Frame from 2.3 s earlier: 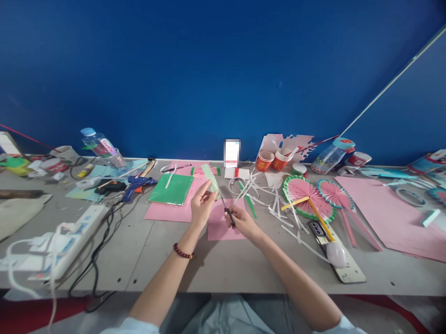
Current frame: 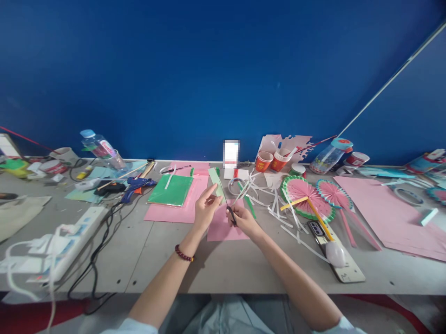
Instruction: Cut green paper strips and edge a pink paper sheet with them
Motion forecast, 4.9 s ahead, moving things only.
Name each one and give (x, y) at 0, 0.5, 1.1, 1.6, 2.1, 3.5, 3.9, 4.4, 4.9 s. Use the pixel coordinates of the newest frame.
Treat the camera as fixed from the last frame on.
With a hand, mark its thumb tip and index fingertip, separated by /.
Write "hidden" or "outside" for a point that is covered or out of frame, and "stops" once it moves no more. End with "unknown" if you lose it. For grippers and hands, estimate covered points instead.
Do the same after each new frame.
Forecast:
light green paper strip: (216, 183) (216, 182) (215, 180) (218, 184) (223, 184) (223, 184) (223, 184) (224, 184) (227, 186)
left hand: (222, 197)/(216, 184) (222, 197)/(217, 184) (222, 197)/(217, 184) (224, 198)/(219, 185) (228, 201)/(224, 187) (227, 202)/(224, 187) (227, 201)/(224, 187) (228, 202)/(225, 188) (230, 204)/(228, 191)

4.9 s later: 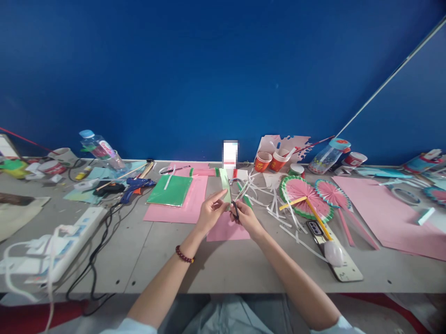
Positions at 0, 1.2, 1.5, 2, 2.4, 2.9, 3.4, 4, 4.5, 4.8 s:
left hand: (229, 204)/(227, 191) (220, 196)/(222, 187) (221, 197)/(222, 187) (222, 197)/(222, 188) (222, 197)/(223, 188) (222, 197)/(223, 188) (223, 198)/(224, 189) (225, 200)/(226, 190) stops

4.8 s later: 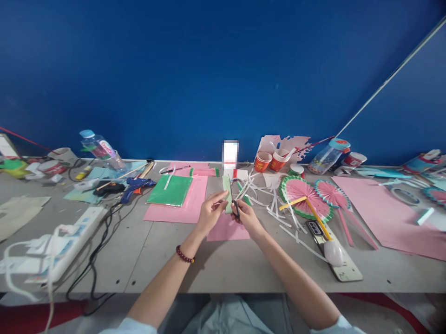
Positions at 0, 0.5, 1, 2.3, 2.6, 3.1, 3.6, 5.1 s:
light green paper strip: (227, 195) (226, 197) (204, 189) (195, 190) stops
black-handled scissors: (235, 207) (236, 204) (254, 194) (254, 201) (251, 202) (257, 196) stops
left hand: (228, 202)/(228, 192) (225, 200)/(225, 191) (203, 193)/(204, 184) (229, 210)/(231, 212) (227, 209)/(230, 211) (229, 209)/(232, 210) (233, 217)/(234, 208) (170, 184)/(167, 181)
right hand: (231, 202)/(233, 209) (233, 200)/(235, 209) (250, 191)/(250, 196) (251, 200)/(249, 203) (250, 203)/(248, 204) (239, 209)/(240, 205) (243, 201)/(238, 201) (229, 217)/(223, 218)

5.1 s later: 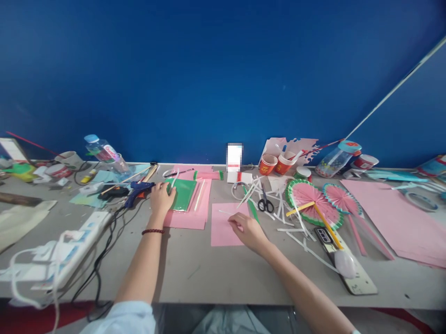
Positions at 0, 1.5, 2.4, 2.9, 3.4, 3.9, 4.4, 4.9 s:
roll of double-sided tape: (240, 191) (240, 191) (231, 185) (235, 184) (233, 192) (233, 191) (236, 189) (239, 195)
left hand: (174, 188)/(170, 184) (189, 189)/(191, 184) (225, 190)/(225, 180) (228, 186)/(229, 186) (225, 201)/(223, 195) (228, 191)/(230, 191) (225, 191)/(228, 190) (236, 194)/(239, 194)
right hand: (234, 223)/(228, 223) (249, 182)/(250, 184) (237, 178)/(236, 177) (244, 184)/(242, 181) (245, 192)/(239, 189) (237, 202)/(234, 192) (246, 195)/(238, 193) (245, 190)/(235, 187)

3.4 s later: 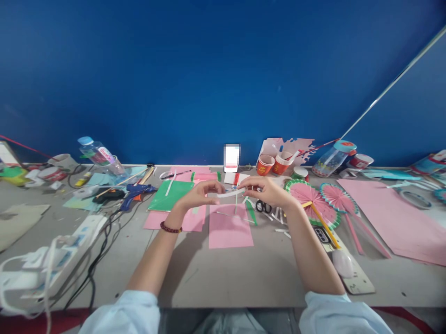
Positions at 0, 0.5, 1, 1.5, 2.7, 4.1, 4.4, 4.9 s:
roll of double-sided tape: (231, 193) (231, 192) (234, 190) (237, 196) (240, 201) (246, 248) (267, 242) (277, 249)
left hand: (223, 203)/(221, 196) (225, 192)/(228, 192) (223, 192)/(226, 191) (233, 195)/(236, 195) (234, 199)/(234, 201) (213, 253)/(214, 244) (211, 255)/(220, 245) (247, 259)/(258, 247)
right hand: (243, 193)/(237, 190) (235, 203)/(232, 193) (244, 196)/(236, 194) (242, 191)/(232, 188) (237, 207)/(235, 216) (240, 254)/(238, 256) (257, 241)/(257, 242) (285, 239)/(281, 237)

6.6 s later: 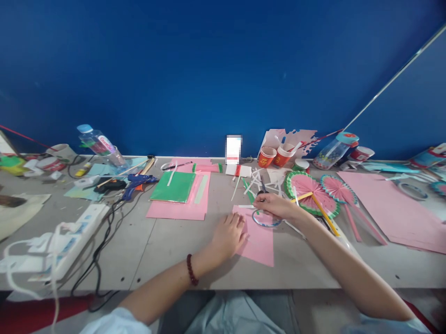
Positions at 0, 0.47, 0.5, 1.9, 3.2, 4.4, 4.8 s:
roll of double-sided tape: (266, 217) (258, 213) (258, 213) (250, 213) (253, 218) (250, 221) (249, 219)
small pink paper sheet: (252, 236) (256, 233) (257, 233) (245, 235) stops
left hand: (247, 233)/(246, 220) (248, 238)/(245, 221) (247, 237)/(244, 221) (238, 236)/(233, 223) (231, 213)/(229, 212) (224, 214)/(228, 210) (226, 216)/(225, 200)
right hand: (253, 204)/(257, 208) (244, 206)/(248, 208) (243, 205)/(247, 207) (237, 204)/(244, 205) (250, 220)/(245, 218) (243, 219)/(242, 221) (244, 217)/(243, 220)

